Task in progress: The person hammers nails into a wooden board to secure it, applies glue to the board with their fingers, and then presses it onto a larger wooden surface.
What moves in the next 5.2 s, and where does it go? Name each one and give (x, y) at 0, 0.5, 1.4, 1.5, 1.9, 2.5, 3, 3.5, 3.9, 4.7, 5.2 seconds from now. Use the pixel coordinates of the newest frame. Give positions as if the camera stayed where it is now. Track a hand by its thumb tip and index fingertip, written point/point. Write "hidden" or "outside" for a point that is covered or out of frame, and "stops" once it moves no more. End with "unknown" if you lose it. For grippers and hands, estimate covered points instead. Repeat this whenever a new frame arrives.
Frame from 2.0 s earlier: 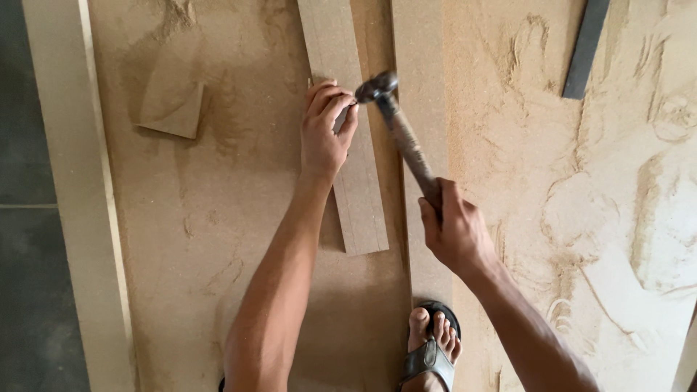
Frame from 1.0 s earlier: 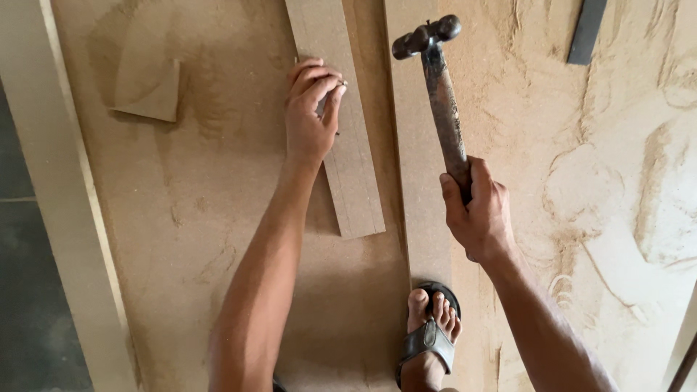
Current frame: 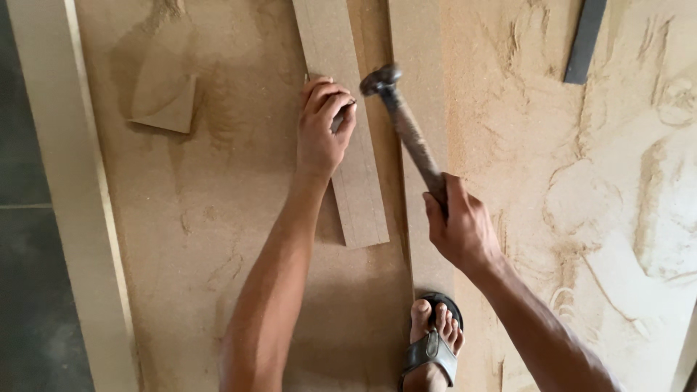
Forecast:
ball-peen hammer: (409, 133) (447, 133) (423, 124) (429, 126) (434, 143) (426, 141) (392, 137) (386, 135) (452, 149) (401, 132) (484, 91)
small metal nail: hidden hidden (336, 156) (336, 155) (298, 110) (318, 108) (314, 111) (313, 111) outside stops
left hand: (352, 104)/(349, 99) (351, 103)/(350, 100) (341, 144)/(340, 140) (344, 141)/(341, 142) (313, 101)/(310, 102) (330, 102)/(330, 100) (329, 105)/(325, 102) (329, 106)/(326, 104) (368, 135)/(296, 90) (379, 142)/(302, 96) (384, 142)/(325, 100)
right hand: (433, 194)/(442, 184) (445, 203)/(459, 194) (430, 191)/(445, 177) (432, 190)/(447, 181) (431, 195)/(441, 190) (428, 197)/(437, 193) (427, 194)/(438, 181) (422, 192)/(434, 186) (433, 204)/(450, 191) (417, 186)/(432, 173) (479, 148)/(504, 132)

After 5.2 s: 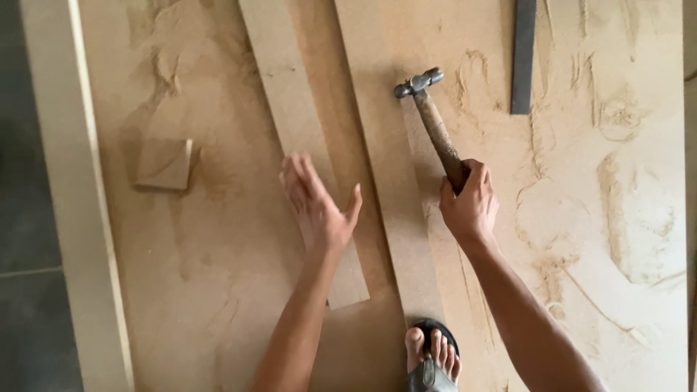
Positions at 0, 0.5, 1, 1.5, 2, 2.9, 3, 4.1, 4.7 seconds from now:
ball-peen hammer: (438, 133) (449, 153) stops
small metal nail: hidden hidden hidden hidden hidden (404, 140) (404, 161) (384, 292) (357, 293)
left hand: (358, 184)/(301, 154) (394, 90)/(372, 57) (394, 96)/(372, 61) (394, 96)/(372, 61) (395, 97)/(372, 61) (385, 89)/(369, 57) (379, 92)/(371, 61) (380, 289)/(378, 281) (356, 289)/(355, 288)
right hand: (445, 180)/(465, 165) outside outside outside outside (412, 144)/(405, 134) (409, 161)/(403, 151) (397, 286)/(398, 279) (472, 187)/(494, 160)

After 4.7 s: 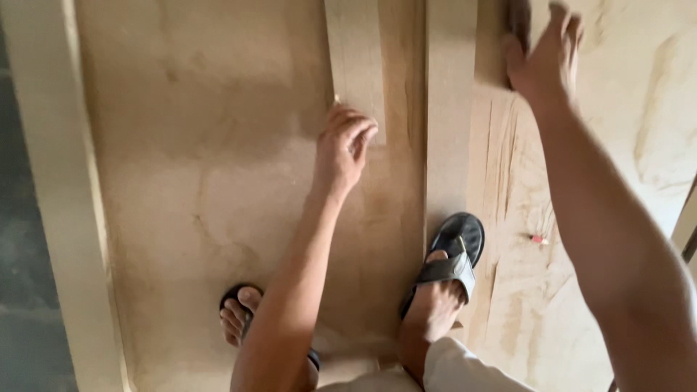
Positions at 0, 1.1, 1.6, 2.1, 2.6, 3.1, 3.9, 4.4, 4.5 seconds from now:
ball-peen hammer: (521, 22) (492, 166) (462, 176) (437, 172) (455, 109) (419, 78) (403, 85) (627, 29) (634, 48)
small metal nail: (374, 127) (374, 131) (376, 134) (374, 130) (364, 50) (362, 37) stops
left hand: (370, 130)/(370, 127) (371, 133)/(371, 127) (373, 135)/(370, 134) (372, 135)/(370, 133) (360, 55)/(358, 52) (358, 44)/(356, 44) (323, 74)/(326, 20) (331, 63)/(324, 11) (342, 49)/(330, 6)
right hand: (514, 47)/(554, 8) (490, 209)/(507, 198) (473, 212)/(481, 196) (455, 204)/(463, 194) (461, 159)/(472, 152) (426, 135)/(435, 137) (408, 138)/(420, 135) (582, 66)/(578, 80) (579, 84)/(574, 93)

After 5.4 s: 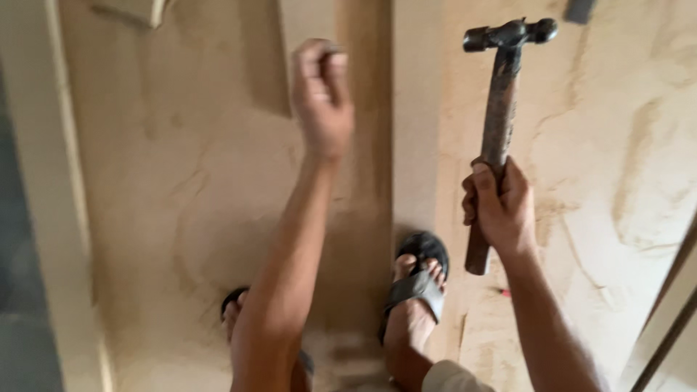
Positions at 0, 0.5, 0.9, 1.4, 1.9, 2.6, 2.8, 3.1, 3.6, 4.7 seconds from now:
ball-peen hammer: (498, 125) (414, 154) (410, 154) (396, 150) (388, 152) (379, 137) (363, 135) (400, 154) (355, 140) (507, 115)
long straight wooden board: (307, 27) (307, 27) (307, 27) (307, 27) (307, 27) (307, 27) (307, 27) (307, 27) (307, 27) outside
small metal nail: (330, 54) (304, 94) (306, 94) (308, 97) (307, 99) (304, 102) (305, 103) (306, 104) hidden hidden
left hand: (342, 63)/(337, 49) (301, 96)/(301, 89) (305, 98)/(305, 93) (304, 102)/(307, 97) (307, 103)/(308, 99) (305, 106)/(303, 103) (306, 102)/(303, 100) (289, 109)/(282, 89) (278, 121)/(263, 79) (352, 108)/(301, 70)
right hand: (478, 167)/(475, 170) (408, 197)/(412, 203) (404, 196)/(409, 202) (394, 190)/(401, 192) (394, 188)/(404, 185) (394, 186)/(404, 176) (384, 179)/(397, 175) (395, 190)/(411, 173) (390, 175)/(393, 180) (490, 154)/(527, 136)

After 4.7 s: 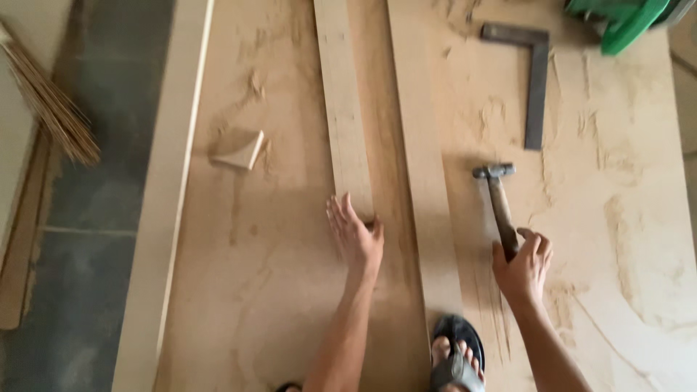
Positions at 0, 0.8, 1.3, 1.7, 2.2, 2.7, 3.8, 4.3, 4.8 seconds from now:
long straight wooden board: (342, 103) (357, 110) (411, 94) (348, 50) (338, 43) outside outside outside outside
small metal nail: hidden hidden hidden hidden hidden hidden outside (347, 17) hidden
small metal nail: hidden hidden hidden hidden hidden hidden outside (338, 29) hidden
left hand: (381, 216)/(344, 192) (367, 237)/(387, 225) (308, 143)/(313, 154) (277, 87)/(282, 85) (336, 44)/(332, 64) (336, 21)/(330, 18) outside outside outside
right hand: (496, 245)/(522, 229) (392, 210)/(407, 191) (417, 191)/(457, 170) (376, 207)/(419, 187) (353, 224)/(387, 218) (354, 144)/(374, 154) outside outside outside

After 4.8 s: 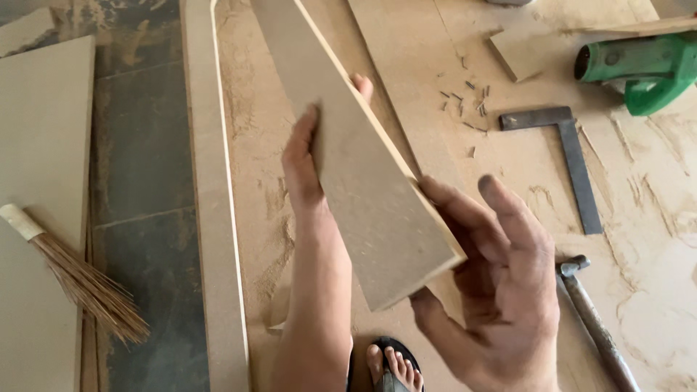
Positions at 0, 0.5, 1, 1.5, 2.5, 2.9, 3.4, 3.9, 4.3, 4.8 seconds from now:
long straight wooden board: (348, 147) (325, 133) (453, 74) (484, 26) outside (404, 120) (432, 207) (439, 212) (424, 177) (385, 69)
left hand: (316, 110)/(347, 91) (281, 77)/(302, 51) (363, 91)/(347, 86) outside outside outside (370, 76)/(382, 90) (398, 124)/(395, 125) (367, 88)/(367, 77) (349, 71)/(335, 51)
right hand: (412, 295)/(474, 188) (398, 276)/(417, 157) (584, 188)/(662, 160) outside (406, 8)/outside (620, 273)/outside outside outside (516, 361)/(578, 352) (367, 73)/(389, 45)

